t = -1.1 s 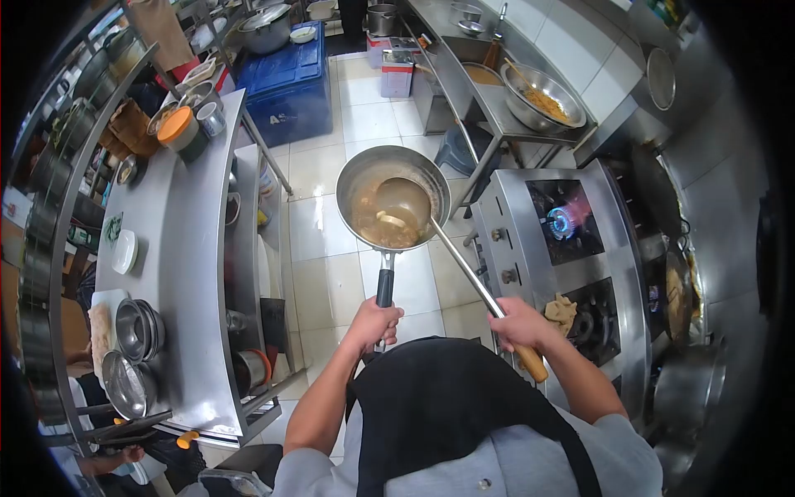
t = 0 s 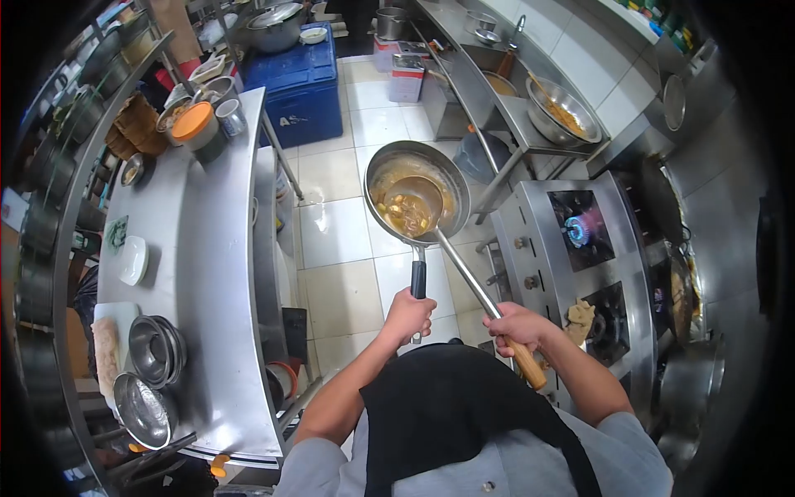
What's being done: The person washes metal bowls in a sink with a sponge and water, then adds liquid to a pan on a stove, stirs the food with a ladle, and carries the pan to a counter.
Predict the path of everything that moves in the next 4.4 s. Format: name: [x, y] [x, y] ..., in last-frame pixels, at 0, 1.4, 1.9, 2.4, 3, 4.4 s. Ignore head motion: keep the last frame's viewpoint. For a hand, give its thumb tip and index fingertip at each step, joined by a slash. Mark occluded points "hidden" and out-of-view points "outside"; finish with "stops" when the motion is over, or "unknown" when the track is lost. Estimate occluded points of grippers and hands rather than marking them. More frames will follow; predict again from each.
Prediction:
steel frying pan with black handle: [417, 196] [279, 138] [198, 170] [158, 207] [158, 214] [168, 195]
long steel ladle with wooden handle: [466, 271] [349, 176] [223, 191] [128, 228] [131, 239] [231, 162]
left hand: [434, 304]/[424, 302] [327, 222]/[316, 225] [239, 259]/[230, 265] [214, 275]/[209, 283] [215, 279]/[209, 288] [225, 275]/[216, 281]
right hand: [486, 329]/[492, 326] [402, 216]/[400, 210] [270, 206]/[266, 202] [147, 239]/[147, 237] [152, 248]/[157, 247] [283, 181]/[283, 174]

